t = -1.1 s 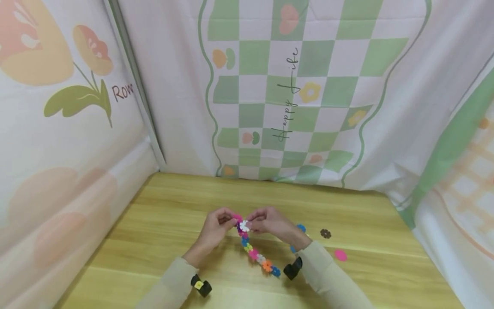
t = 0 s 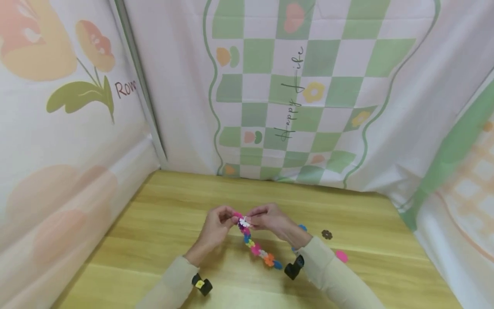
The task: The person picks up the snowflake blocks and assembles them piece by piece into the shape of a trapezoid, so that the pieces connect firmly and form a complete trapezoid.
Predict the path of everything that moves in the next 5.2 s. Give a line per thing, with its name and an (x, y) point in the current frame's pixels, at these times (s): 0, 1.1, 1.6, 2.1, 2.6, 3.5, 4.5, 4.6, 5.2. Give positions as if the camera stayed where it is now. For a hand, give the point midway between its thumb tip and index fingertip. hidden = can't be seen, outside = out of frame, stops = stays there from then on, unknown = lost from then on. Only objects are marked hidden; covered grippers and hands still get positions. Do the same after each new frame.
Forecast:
blue snowflake block: (293, 238) (293, 238) (294, 240) (273, 227) (257, 221) (251, 222) stops
left hand: (248, 218) (262, 224) (262, 226) (259, 224) (257, 222) (256, 224) (261, 226) stops
right hand: (257, 219) (301, 233) (303, 240) (285, 228) (269, 222) (262, 225) (301, 234) (305, 240) (308, 255)

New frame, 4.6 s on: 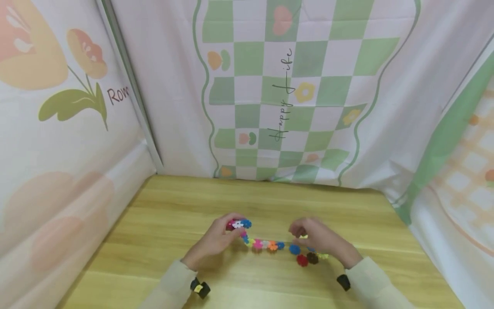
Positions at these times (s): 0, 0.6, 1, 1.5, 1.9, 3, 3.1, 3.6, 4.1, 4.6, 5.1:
blue snowflake block: (295, 249) (294, 249) (291, 245) (275, 225) (257, 226) (252, 228) (252, 227) (250, 228) stops
red snowflake block: (302, 260) (302, 260) (302, 260) (302, 260) (302, 260) (302, 260) (302, 260) (302, 260) (302, 260) (300, 263) (285, 250)
right hand: (300, 238) (304, 253) (303, 244) (287, 224) (270, 224) (264, 225) (265, 225) (267, 224) (303, 240) (309, 264) (306, 253)

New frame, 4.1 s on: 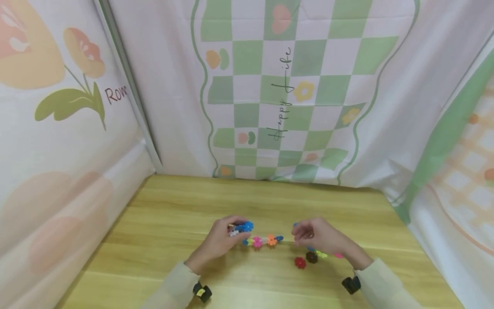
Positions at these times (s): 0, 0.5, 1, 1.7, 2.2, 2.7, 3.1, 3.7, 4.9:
red snowflake block: (300, 263) (299, 262) (284, 249) (285, 245) (274, 222) (259, 227) (258, 229) (256, 224) (255, 224)
right hand: (303, 240) (308, 264) (306, 252) (294, 246) (284, 225) (270, 229) (266, 232) (282, 218) (305, 224)

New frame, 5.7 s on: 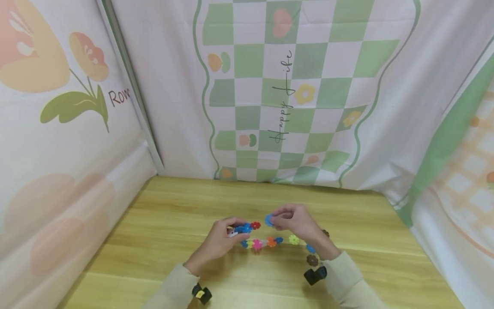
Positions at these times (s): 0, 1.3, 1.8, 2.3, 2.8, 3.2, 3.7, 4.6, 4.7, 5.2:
red snowflake block: (255, 225) (254, 228) (242, 229) (238, 227) (239, 227) stops
blue snowflake block: (269, 221) (261, 226) (249, 226) (245, 223) (246, 223) (247, 224) (247, 225) (245, 227) stops
yellow-green snowflake block: (294, 239) hidden hidden (293, 239) (291, 228) (274, 217) (254, 220) (251, 221) stops
right hand: (281, 218) (272, 222) (265, 221) (302, 236) (303, 229) (286, 218) (267, 220) (263, 222) stops

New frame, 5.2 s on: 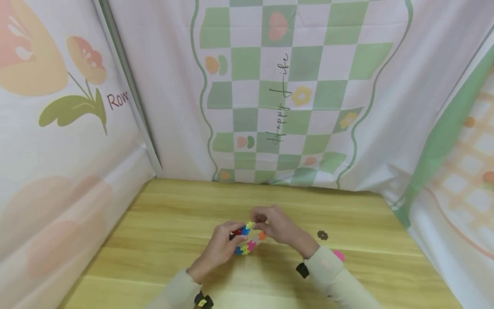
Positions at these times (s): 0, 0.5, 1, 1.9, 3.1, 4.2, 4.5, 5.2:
blue snowflake block: (310, 249) (310, 249) (309, 247) (270, 218) (254, 224) (253, 217) stops
brown snowflake block: (323, 234) (323, 234) (323, 234) (323, 234) (323, 234) (323, 234) (320, 234) (305, 221)
right hand: (262, 227) (309, 228) (317, 250) (281, 217) (263, 218) (335, 230) (332, 237) (317, 221)

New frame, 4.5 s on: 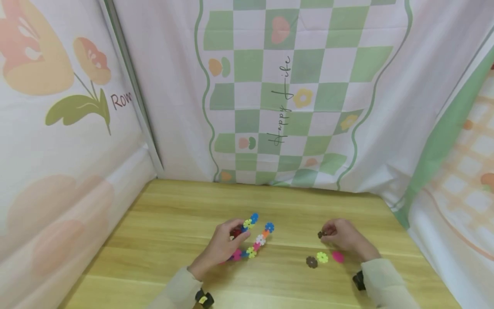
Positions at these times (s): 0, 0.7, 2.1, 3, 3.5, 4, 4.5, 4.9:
multicolored snowflake block chain: (252, 251) (251, 252) (246, 261) (248, 264) (246, 261) (247, 264) (247, 273) (248, 272)
blue snowflake block: hidden hidden hidden hidden (231, 261) (235, 265) (236, 278) (236, 276)
red snowflake block: (237, 232) (236, 232) hidden (237, 243) (235, 244) (236, 248) (236, 259) (237, 258)
yellow-green snowflake block: (248, 224) (248, 224) (244, 227) (243, 228) (241, 229) (237, 232) (237, 241) (237, 241)
blue snowflake block: (254, 218) (254, 218) (247, 219) (246, 220) (241, 219) (238, 223) (237, 233) (237, 232)
brown snowflake block: (321, 234) (306, 222) (253, 213) (248, 214) (242, 212) (239, 215) (238, 224) (238, 223)
brown snowflake block: (311, 262) (311, 262) (311, 262) (311, 262) (311, 262) (310, 260) (299, 253) (269, 235)
left hand: (260, 230) (260, 230) (259, 220) (258, 221) (252, 223) (248, 218) (248, 226) (246, 224)
right hand: (332, 238) (318, 221) (263, 211) (263, 207) (319, 229) (320, 261) (311, 253) (281, 237)

